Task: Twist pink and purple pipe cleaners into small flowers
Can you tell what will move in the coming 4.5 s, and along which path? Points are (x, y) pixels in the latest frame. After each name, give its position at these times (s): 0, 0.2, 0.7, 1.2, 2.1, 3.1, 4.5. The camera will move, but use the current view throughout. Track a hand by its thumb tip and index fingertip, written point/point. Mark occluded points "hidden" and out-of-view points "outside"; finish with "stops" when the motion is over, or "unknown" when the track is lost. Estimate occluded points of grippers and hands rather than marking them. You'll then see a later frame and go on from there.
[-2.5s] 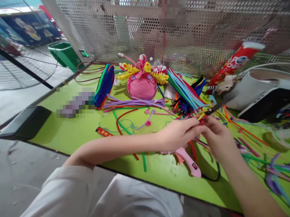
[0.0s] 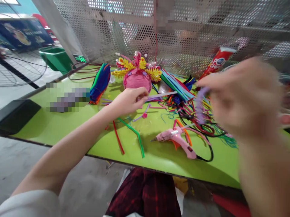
purple pipe cleaner: (159, 121) (166, 128) (162, 126) (163, 124) (160, 114) (160, 111) (169, 125)
translucent glue stick: (161, 95) (162, 127) (170, 128) (178, 132) (165, 111) (172, 107) (180, 129)
left hand: (147, 100)/(147, 100) (159, 123)/(157, 128) (163, 129)/(160, 133) (162, 130)/(164, 129) (157, 113)/(155, 114) (158, 111)/(153, 113) (163, 128)/(161, 127)

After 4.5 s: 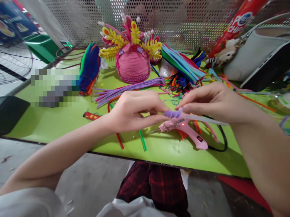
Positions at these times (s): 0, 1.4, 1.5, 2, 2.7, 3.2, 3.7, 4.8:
purple pipe cleaner: (174, 113) (167, 91) (167, 93) (166, 94) (166, 90) (164, 95) (167, 94) (170, 98)
translucent glue stick: (190, 117) (190, 82) (190, 83) (187, 88) (185, 84) (183, 87) (180, 70) (181, 78)
left hand: (166, 117)/(163, 116) (165, 97)/(154, 102) (164, 99)/(157, 102) (160, 99)/(162, 99) (163, 96)/(160, 97) (162, 98)/(163, 100) (166, 95)/(162, 93) (171, 104)/(165, 96)
right hand: (177, 108)/(177, 110) (172, 90)/(173, 87) (171, 90)/(171, 88) (169, 92)/(167, 94) (168, 90)/(169, 91) (161, 97)/(163, 96) (167, 94)/(165, 93) (170, 93)/(171, 100)

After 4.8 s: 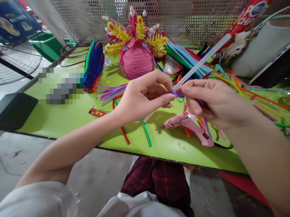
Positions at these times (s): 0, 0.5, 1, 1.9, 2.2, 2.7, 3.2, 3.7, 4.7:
purple pipe cleaner: (178, 94) (175, 98) (177, 111) (180, 102) (182, 110) (178, 100) (175, 104) (178, 94) (178, 92)
translucent glue stick: (190, 73) (196, 74) (203, 100) (201, 75) (198, 76) (175, 73) (176, 96) (199, 66) (184, 55)
left hand: (179, 100)/(172, 92) (171, 100)/(172, 96) (176, 113)/(176, 110) (169, 111)/(184, 102) (173, 111)/(183, 112) (169, 108)/(169, 112) (167, 111)/(184, 95) (176, 99)/(175, 93) (179, 90)/(171, 86)
right hand: (178, 89)/(178, 96) (171, 99)/(170, 98) (177, 119)/(178, 116) (174, 106)/(182, 108) (173, 107)/(192, 110) (175, 101)/(195, 107) (170, 106)/(187, 113) (179, 99)/(184, 109) (170, 96)/(174, 101)

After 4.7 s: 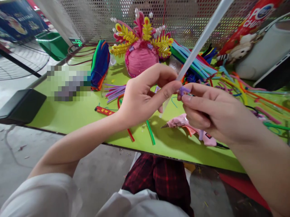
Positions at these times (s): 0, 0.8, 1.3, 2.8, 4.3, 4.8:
purple pipe cleaner: (184, 92) (180, 94) (179, 102) (176, 97) (178, 76) (183, 90)
translucent glue stick: (193, 57) (192, 71) (182, 94) (170, 105) (210, 61) (183, 78)
left hand: (186, 89)/(178, 86) (188, 94)/(175, 97) (196, 95)/(175, 104) (172, 103)/(184, 89) (173, 80)/(172, 79) (174, 93)/(174, 89)
right hand: (177, 95)/(180, 101) (176, 98)/(180, 105) (185, 104)/(187, 113) (179, 100)/(184, 108) (184, 89)/(181, 87) (184, 100)/(178, 86)

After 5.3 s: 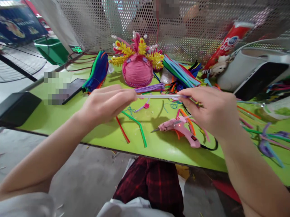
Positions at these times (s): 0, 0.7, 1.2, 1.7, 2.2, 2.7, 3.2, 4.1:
purple pipe cleaner: (171, 104) (176, 112) (172, 115) (172, 113) (171, 109) (176, 102) (174, 98) (169, 107)
right hand: (187, 96)/(181, 95) (170, 118)/(177, 116) (173, 121)/(175, 117) (172, 121)/(177, 117) (175, 111)/(171, 114) (176, 107)/(176, 114) (177, 105)/(177, 105) (167, 109)/(167, 111)

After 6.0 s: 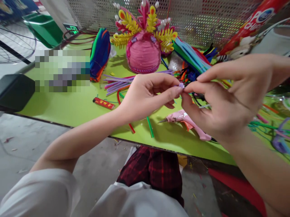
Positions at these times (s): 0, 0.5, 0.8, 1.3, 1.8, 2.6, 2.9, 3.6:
purple pipe cleaner: (181, 86) (179, 82) (183, 85) (182, 92) (179, 99) (181, 96) (183, 94) (176, 80)
left hand: (188, 90)/(181, 91) (186, 87)/(178, 90) (188, 86)/(181, 90) (194, 93)/(179, 98) (180, 107)/(185, 103) (187, 100)/(179, 96) (191, 97)/(182, 97) (177, 81)/(185, 80)

